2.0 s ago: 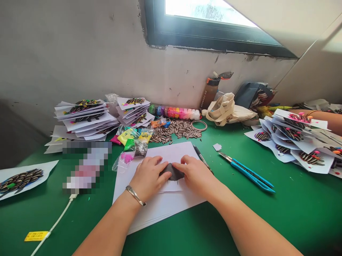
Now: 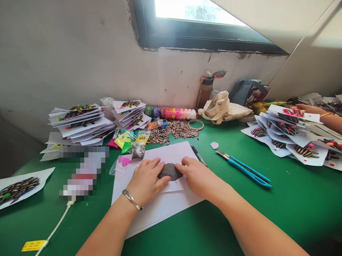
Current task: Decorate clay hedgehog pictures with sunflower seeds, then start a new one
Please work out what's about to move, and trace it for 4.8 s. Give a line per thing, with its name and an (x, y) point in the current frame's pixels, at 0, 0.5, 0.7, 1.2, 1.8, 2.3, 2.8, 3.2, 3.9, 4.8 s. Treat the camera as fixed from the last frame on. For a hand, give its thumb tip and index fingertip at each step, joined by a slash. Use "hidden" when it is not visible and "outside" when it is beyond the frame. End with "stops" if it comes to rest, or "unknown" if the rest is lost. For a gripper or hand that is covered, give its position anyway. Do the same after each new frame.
left hand: (168, 177)/(165, 164) (168, 177)/(165, 164) (168, 177)/(165, 164) (168, 177)/(166, 164) (165, 175)/(162, 161) (151, 170)/(158, 165) (150, 174)/(157, 172) (167, 173)/(162, 160) (173, 186)/(164, 164) (173, 186)/(164, 163)
right hand: (190, 173)/(176, 170) (189, 173)/(174, 168) (191, 173)/(173, 166) (188, 174)/(173, 168) (191, 164)/(181, 158) (185, 165)/(172, 157) (190, 164)/(177, 159) (192, 169)/(180, 159) (179, 183)/(178, 169) (177, 179)/(175, 164)

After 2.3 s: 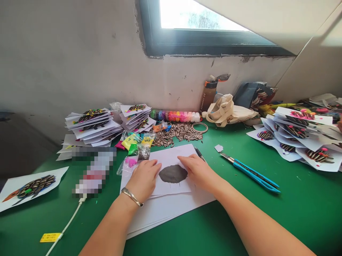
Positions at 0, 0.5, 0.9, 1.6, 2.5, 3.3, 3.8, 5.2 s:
left hand: (155, 171)/(162, 166) (155, 175)/(161, 173) (172, 175)/(167, 162) (177, 187)/(169, 165) stops
right hand: (189, 167)/(176, 159) (194, 167)/(181, 161) (196, 171)/(184, 161) (183, 185)/(182, 171) (181, 181)/(179, 166) (185, 177)/(182, 167) (187, 178)/(183, 172) (189, 189)/(187, 172)

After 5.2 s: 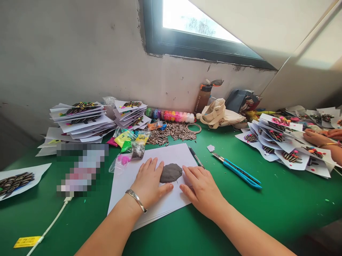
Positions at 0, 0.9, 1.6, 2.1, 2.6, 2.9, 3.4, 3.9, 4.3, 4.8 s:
right hand: (184, 186)/(182, 169) (178, 182)/(177, 167) (175, 174)/(173, 165) (174, 174)/(171, 167) (172, 175)/(170, 162) (172, 175)/(169, 163) (172, 176)/(169, 163) (172, 176)/(172, 167) (180, 177)/(175, 164) (176, 176)/(173, 163)

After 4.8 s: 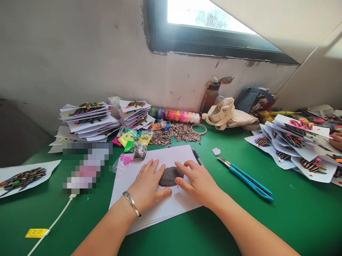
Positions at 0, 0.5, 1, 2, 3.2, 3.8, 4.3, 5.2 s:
left hand: (170, 191)/(164, 166) (171, 191)/(165, 166) (170, 192)/(164, 166) (165, 197)/(162, 166) stops
right hand: (177, 180)/(174, 166) (175, 179)/(174, 168) (178, 187)/(177, 167) (171, 212)/(167, 177) (174, 213)/(165, 186) (175, 213)/(165, 188) (180, 212)/(169, 185) (165, 212)/(160, 179)

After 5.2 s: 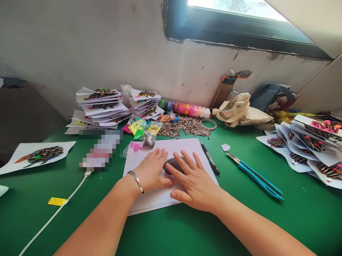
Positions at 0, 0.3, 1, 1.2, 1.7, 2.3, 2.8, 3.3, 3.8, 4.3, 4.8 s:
right hand: (173, 197)/(168, 166) (169, 196)/(165, 167) (164, 185)/(162, 161) (165, 185)/(164, 161) (165, 184)/(167, 158) (170, 175)/(172, 157) (179, 167)/(181, 152) (184, 167)/(181, 156) (187, 165)/(181, 157) (187, 166)/(185, 152) (185, 168)/(184, 153)

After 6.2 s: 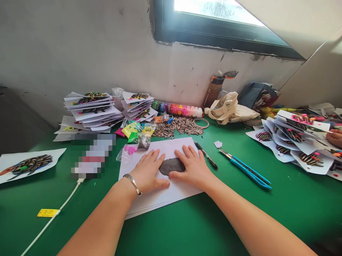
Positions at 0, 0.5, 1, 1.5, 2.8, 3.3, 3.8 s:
right hand: (171, 174)/(175, 152) (168, 173)/(174, 152) (167, 172)/(174, 151) (166, 174)/(171, 153) (165, 170)/(171, 152) (169, 170)/(172, 152) (178, 171)/(174, 155)

